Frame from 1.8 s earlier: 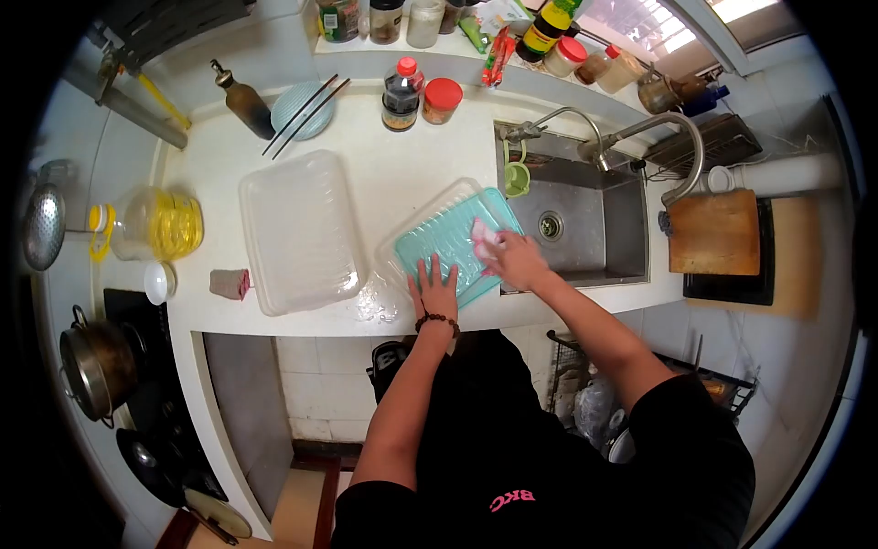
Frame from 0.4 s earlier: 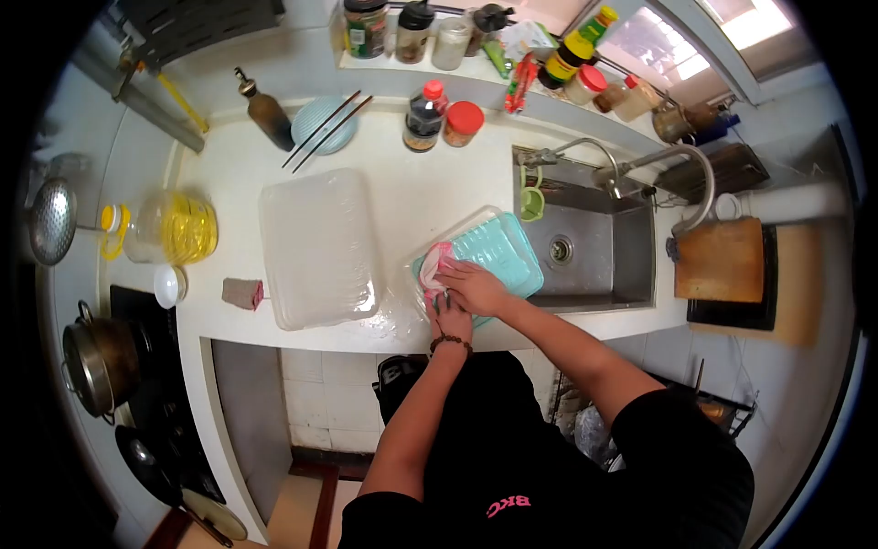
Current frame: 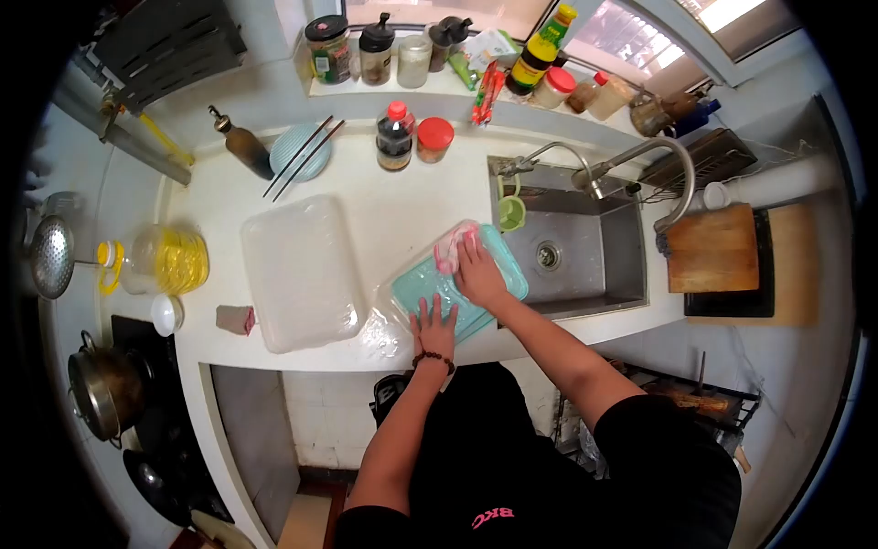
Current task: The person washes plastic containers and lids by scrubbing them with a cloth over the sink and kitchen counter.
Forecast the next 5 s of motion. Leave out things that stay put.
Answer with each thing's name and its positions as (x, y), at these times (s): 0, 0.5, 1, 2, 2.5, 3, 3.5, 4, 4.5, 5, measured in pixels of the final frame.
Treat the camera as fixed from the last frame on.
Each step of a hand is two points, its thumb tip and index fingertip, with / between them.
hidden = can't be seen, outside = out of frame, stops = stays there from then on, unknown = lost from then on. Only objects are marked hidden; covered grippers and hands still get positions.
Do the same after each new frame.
clear ribbed plastic tray: (439, 280) (440, 285) (436, 291) (594, 264) (597, 262) (591, 255) (591, 252) (591, 254) (542, 266) (554, 265)
pink and white cloth: (454, 248) (421, 270) (449, 315) (604, 295) (614, 285) (628, 217) (626, 210) (617, 204) (597, 267) (583, 299)
left hand: (448, 327)/(453, 303) (416, 338)/(402, 324) (410, 326)/(399, 320) (600, 247)/(586, 244) (557, 271)/(527, 271) (573, 277)/(563, 267) (576, 272)/(563, 263) (572, 275)/(566, 268) (511, 295)/(507, 281) (542, 276)/(523, 259)
right hand: (461, 267)/(462, 239) (428, 282)/(425, 263) (480, 319)/(468, 316) (601, 300)/(606, 291) (624, 270)/(619, 267) (631, 205)/(631, 195) (628, 198)/(625, 195) (617, 187)/(615, 187) (591, 242)/(583, 248) (583, 267)/(576, 274)

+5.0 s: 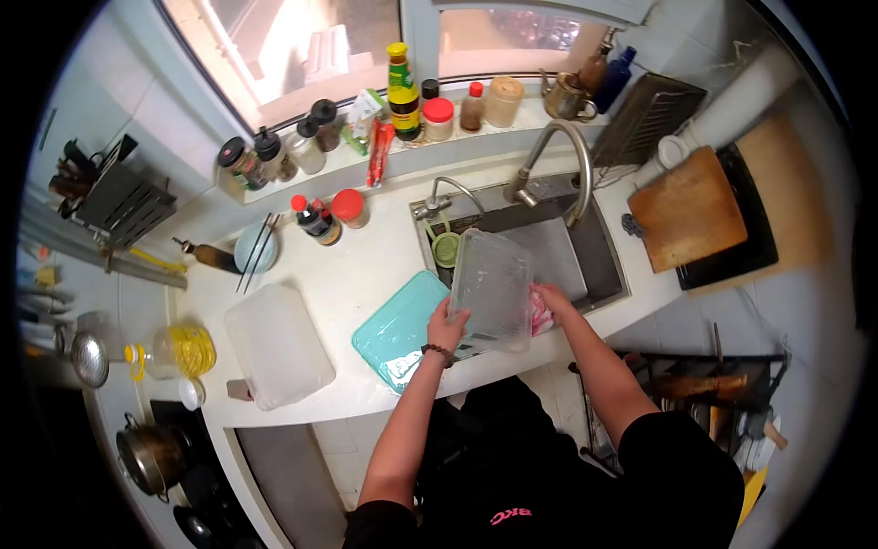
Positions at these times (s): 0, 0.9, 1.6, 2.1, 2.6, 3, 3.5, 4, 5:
clear ribbed plastic tray: (491, 290) (446, 303) (519, 270) (520, 247) (530, 249) (535, 242) (519, 247) (489, 280) (465, 326)
pink and white cloth: (539, 313) (428, 301) (520, 244) (548, 236) (559, 236) (559, 240) (554, 270) (526, 287) (548, 304)
left hand: (468, 307)/(452, 294) (443, 348)/(431, 334) (525, 314)/(511, 291) (532, 304)/(519, 279) (541, 307)/(530, 278) (545, 305)/(534, 277) (537, 302)/(525, 281) (480, 328)/(441, 313) (432, 329)/(426, 325)
right hand: (530, 281)/(526, 290) (440, 323)/(426, 306) (536, 271)/(527, 261) (550, 256)/(544, 240) (563, 251)/(558, 234) (562, 261)/(557, 239) (553, 259)/(545, 248) (535, 282)/(514, 285) (538, 274)/(541, 284)

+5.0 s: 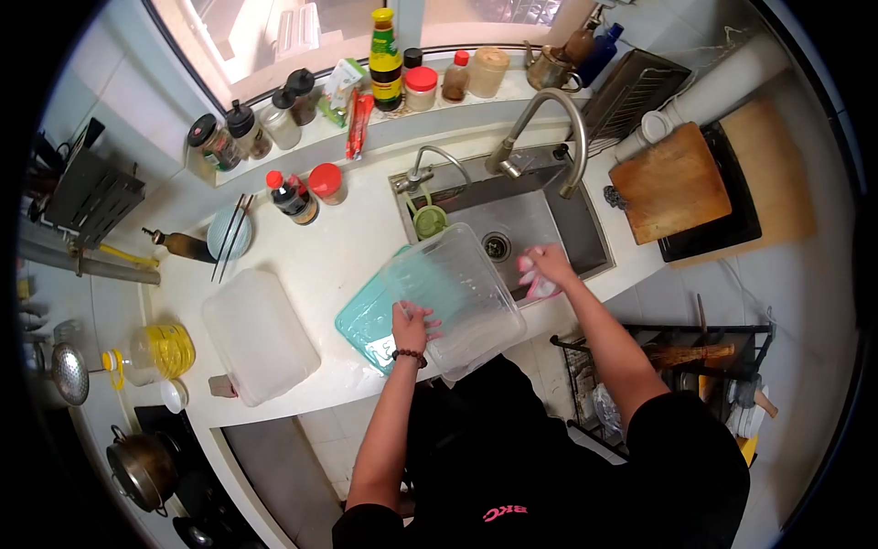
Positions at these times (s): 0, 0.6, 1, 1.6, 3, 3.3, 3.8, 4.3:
clear ribbed plastic tray: (454, 301) (509, 258) (520, 248) (502, 258) (372, 311) stops
pink and white cloth: (536, 276) (540, 168) (538, 171) (548, 192) (380, 337) (381, 329) stops
left hand: (420, 306)/(414, 302) (482, 262)/(475, 263) (491, 253)/(485, 252) (473, 270)/(467, 269) (390, 338)/(376, 315) (390, 336)/(378, 313) (399, 338)/(387, 312) (402, 336)/(387, 311)
right hand: (526, 245)/(529, 255) (535, 168)/(534, 159) (537, 161)/(537, 162) (541, 159)/(538, 162) (394, 310)/(390, 291) (389, 329)/(385, 307) (398, 323)/(394, 300) (398, 322)/(393, 302)

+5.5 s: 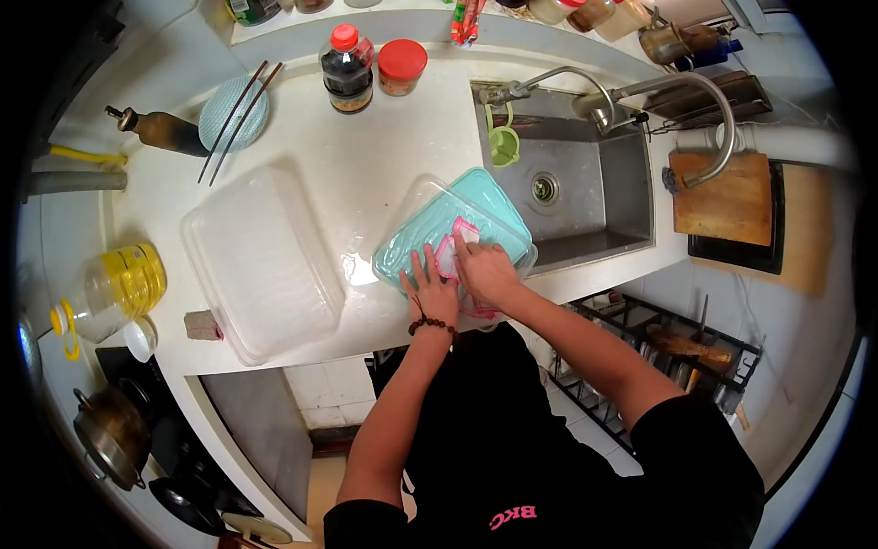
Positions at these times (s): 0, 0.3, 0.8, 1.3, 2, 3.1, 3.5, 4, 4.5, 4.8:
pink and white cloth: (457, 257) (456, 251) (470, 256) (474, 254) (482, 260) (484, 262) (478, 263) (478, 261) (467, 265) (470, 262)
left hand: (452, 283)/(447, 283) (452, 278)/(446, 275) (458, 283)/(454, 281) (463, 281)/(460, 270) (469, 284)/(464, 280) stops
right hand: (461, 260)/(458, 227) (461, 266)/(453, 234) (477, 248)/(484, 215) (477, 257)/(481, 221) (486, 248)/(483, 214) (488, 227)/(487, 223) (475, 228)/(477, 224) (476, 215)/(477, 211) (467, 245)/(469, 240) (473, 233)/(474, 232)

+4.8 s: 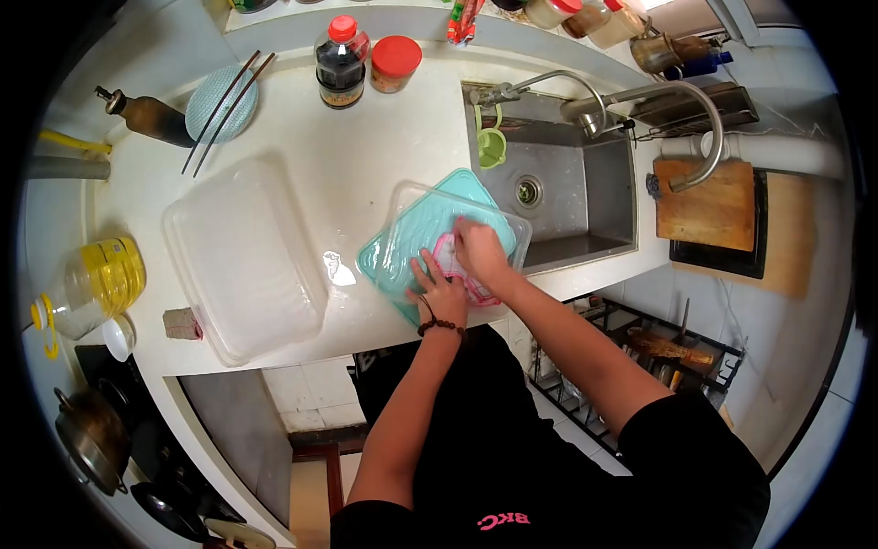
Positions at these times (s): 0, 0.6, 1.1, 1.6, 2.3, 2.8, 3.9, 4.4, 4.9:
clear ribbed plastic tray: (454, 244) (454, 247) (455, 245) (454, 246) (451, 244) (452, 249) (437, 249) stops
pink and white cloth: (456, 262) (464, 251) (460, 247) (458, 248) (454, 255) (460, 270) (418, 278) (419, 283) (424, 281)
left hand: (454, 281)/(449, 277) (456, 283)/(448, 274) (458, 286)/(451, 264) (460, 288)/(452, 263) (457, 287)/(442, 260) (453, 296)/(419, 275) (457, 303)/(422, 285) (461, 301)/(420, 284) (464, 299)/(428, 284)
right hand: (459, 233)/(460, 232) (470, 264)/(471, 241) (470, 238)/(470, 212) (464, 240)/(462, 218) (460, 237)/(452, 215) (450, 266)/(435, 245) (415, 280)/(402, 269) (412, 286)/(396, 276) (414, 293)/(401, 280)

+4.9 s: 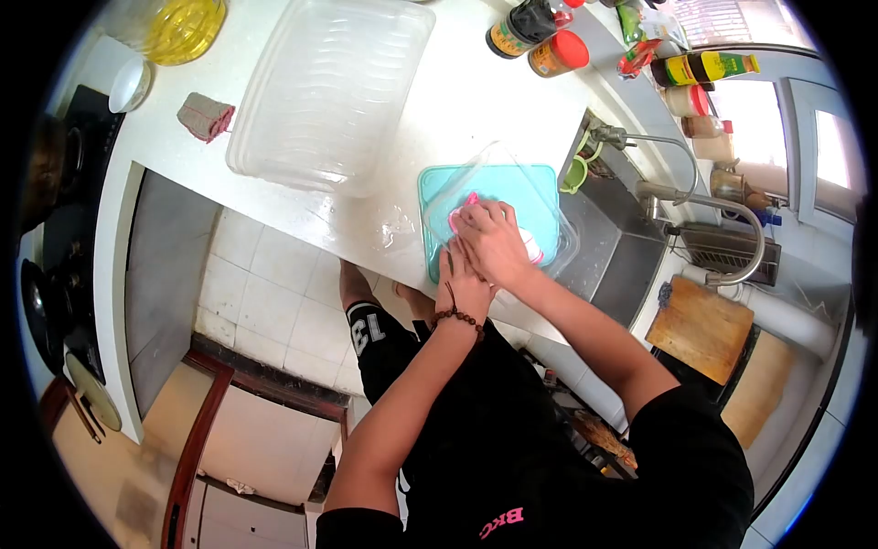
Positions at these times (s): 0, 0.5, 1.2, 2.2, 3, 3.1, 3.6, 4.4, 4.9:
clear ribbed plastic tray: (499, 220) (500, 224) (505, 225) (505, 226) (516, 230) (516, 230) (511, 229) (511, 229) hidden
pink and white cloth: (483, 231) (488, 243) (500, 255) (518, 251) (528, 257) (528, 257) (519, 264) (514, 264) (513, 259)
left hand: (496, 276)/(473, 241) (497, 285)/(475, 256) (503, 282)/(478, 251) (500, 286)/(478, 250) (510, 293)/(503, 227) (506, 294)/(503, 228) (510, 298)/(497, 228) (514, 300)/(495, 228) unknown
right hand: (466, 236)/(462, 216) (489, 241)/(478, 225) (477, 244)/(460, 232) (545, 235)/(544, 215) (531, 236)/(537, 211) (530, 233)/(534, 209) (524, 229)/(524, 206) (518, 247)/(512, 222) (525, 249)/(518, 218)

